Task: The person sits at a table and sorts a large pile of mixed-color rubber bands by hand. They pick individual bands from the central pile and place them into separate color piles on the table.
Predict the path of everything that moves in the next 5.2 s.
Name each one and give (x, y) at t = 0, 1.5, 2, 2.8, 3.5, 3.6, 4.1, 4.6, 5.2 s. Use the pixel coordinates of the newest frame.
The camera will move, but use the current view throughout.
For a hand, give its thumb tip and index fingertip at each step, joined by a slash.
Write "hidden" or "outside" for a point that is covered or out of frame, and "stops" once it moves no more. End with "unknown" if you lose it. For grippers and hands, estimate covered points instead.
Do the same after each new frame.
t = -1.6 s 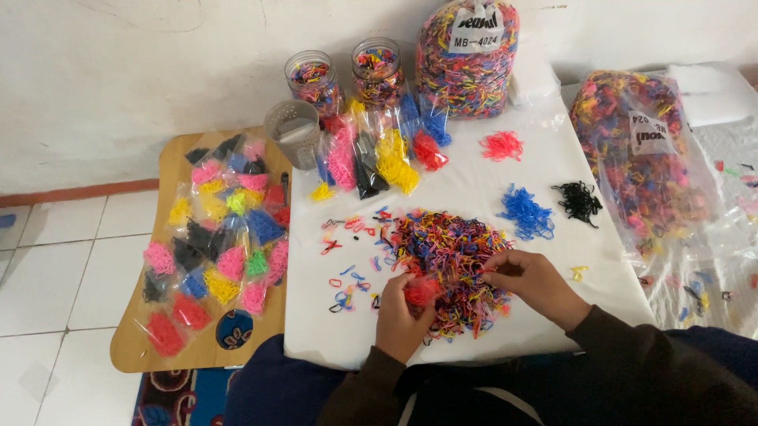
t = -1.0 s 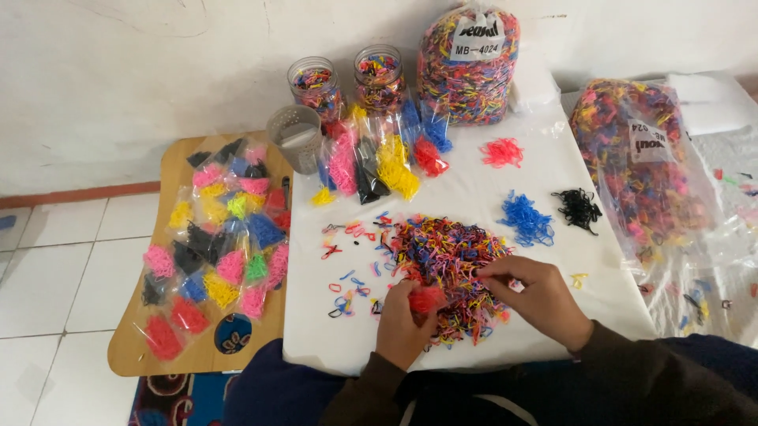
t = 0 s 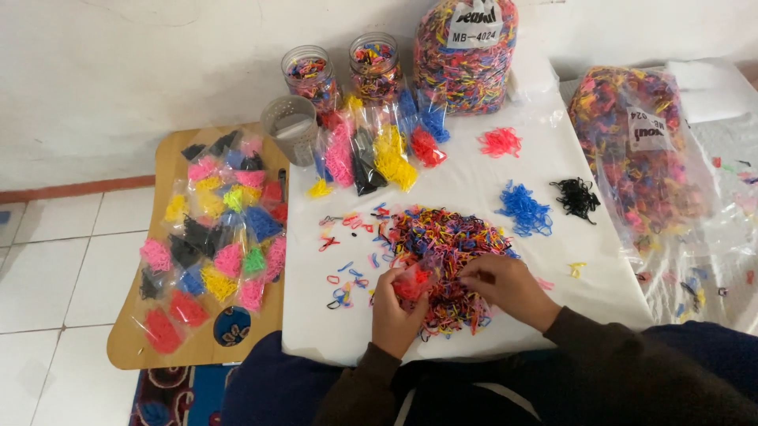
small clear bag of red rubber bands: (412, 283) (420, 286) (418, 284) (418, 285) (418, 287) (419, 286) (420, 288) (428, 292) (427, 291)
left hand: (424, 291)/(404, 269) (429, 296)/(413, 271) (427, 295)/(409, 270) (429, 294)/(410, 271) (428, 298)/(414, 273) (429, 295)/(412, 272) (431, 298)/(416, 275) stops
right hand: (462, 284)/(461, 279) (482, 269)/(472, 247) (473, 280)/(472, 278) (475, 276)/(470, 272) (474, 278)/(467, 266) (477, 287)/(476, 287) (479, 273)/(472, 266) (482, 271)/(473, 265) (468, 283)/(455, 273)

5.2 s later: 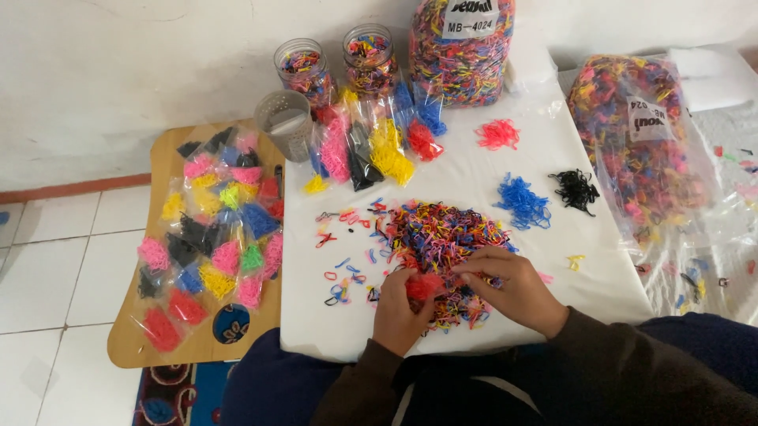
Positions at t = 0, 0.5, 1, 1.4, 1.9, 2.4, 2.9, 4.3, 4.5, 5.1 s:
small clear bag of red rubber bands: (424, 286) (400, 272) (400, 271) (399, 272) (399, 272) (399, 272) (401, 271) (408, 272) (411, 277) (421, 285)
left hand: (431, 296)/(415, 271) (414, 285)/(387, 264) (413, 284)/(387, 264) (413, 284)/(385, 263) (413, 284)/(386, 264) (414, 284)/(386, 264) (417, 283)/(386, 264) (422, 287)/(394, 266) (424, 288)/(400, 268) (430, 293)/(409, 272)
right hand: (465, 278)/(452, 268) (460, 305)/(424, 292) (477, 265)/(468, 251) (475, 261)/(465, 255) (467, 288)/(451, 274) (476, 260)/(460, 243) (469, 270)/(459, 263) (450, 276)/(450, 271) (461, 257)/(459, 254) (450, 277)/(444, 267)

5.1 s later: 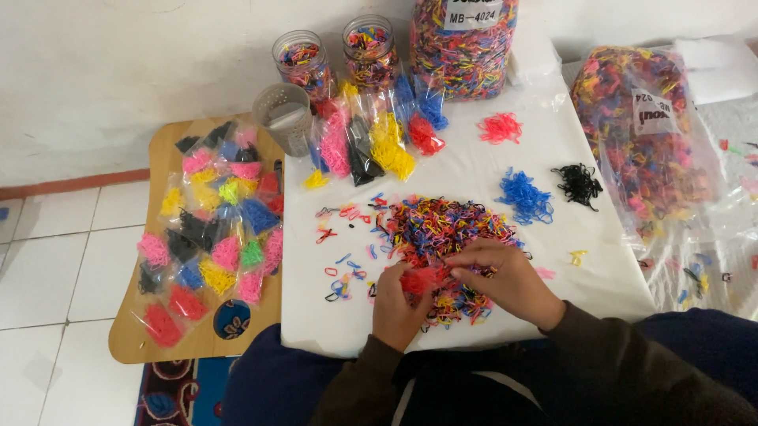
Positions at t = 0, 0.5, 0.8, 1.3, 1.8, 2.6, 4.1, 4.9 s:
small clear bag of red rubber bands: (422, 280) (411, 272) (405, 267) (417, 276) (401, 266) (368, 261) (391, 262) (386, 264)
left hand: (431, 288)/(410, 266) (425, 284)/(400, 263) (421, 282)/(393, 262) (428, 287)/(406, 265) (424, 283)/(394, 261) (387, 267)/(360, 250) (412, 275)/(380, 252) (415, 268)/(373, 251)
right hand: (452, 272)/(446, 262) (462, 263)/(458, 255) (454, 269)/(453, 263) (453, 264)/(448, 254) (460, 262)/(450, 252) (440, 294)/(423, 273) (447, 280)/(439, 270) (476, 256)/(475, 238)

